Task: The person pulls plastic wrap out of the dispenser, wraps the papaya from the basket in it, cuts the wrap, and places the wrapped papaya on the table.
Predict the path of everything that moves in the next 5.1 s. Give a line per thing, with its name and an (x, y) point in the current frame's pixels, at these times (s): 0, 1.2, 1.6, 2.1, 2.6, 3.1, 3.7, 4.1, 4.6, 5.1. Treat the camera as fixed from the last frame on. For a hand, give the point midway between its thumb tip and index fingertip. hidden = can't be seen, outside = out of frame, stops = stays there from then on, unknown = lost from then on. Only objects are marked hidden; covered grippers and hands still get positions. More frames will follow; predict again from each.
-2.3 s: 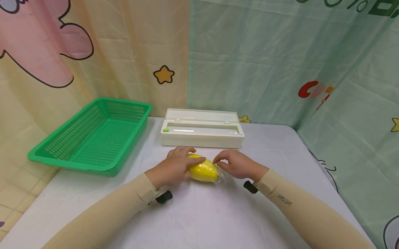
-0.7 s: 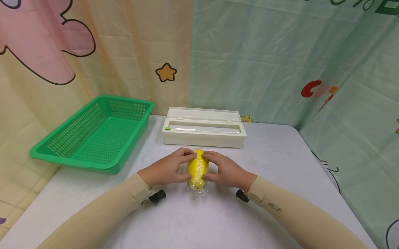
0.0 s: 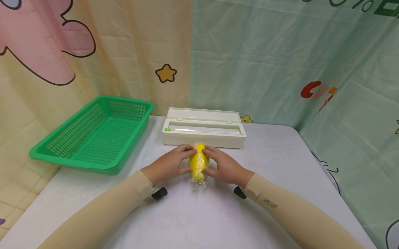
left hand: (193, 162) (192, 180) (192, 179) (193, 176) (194, 181) (195, 171) (196, 162) (195, 163) (196, 162) (193, 153)
right hand: (201, 161) (200, 160) (202, 178) (200, 180) (201, 176) (201, 171) (200, 167) (200, 164) (199, 154) (199, 154)

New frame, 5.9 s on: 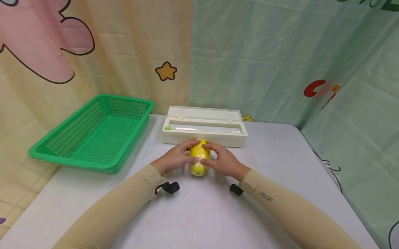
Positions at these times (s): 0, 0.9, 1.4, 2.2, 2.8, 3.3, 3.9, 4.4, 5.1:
left hand: (199, 151) (200, 151) (198, 153) (196, 152) (195, 153) (193, 156) (190, 152) (187, 154) (189, 158)

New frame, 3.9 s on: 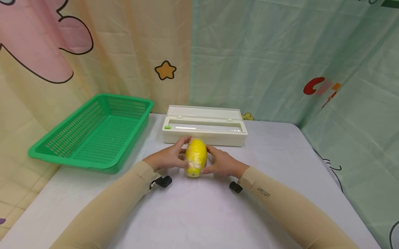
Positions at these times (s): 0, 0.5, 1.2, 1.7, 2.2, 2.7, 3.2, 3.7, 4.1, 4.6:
left hand: (189, 152) (186, 154) (189, 158) (188, 159) (189, 159) (188, 159) (189, 161) (189, 160) (187, 161) (186, 161)

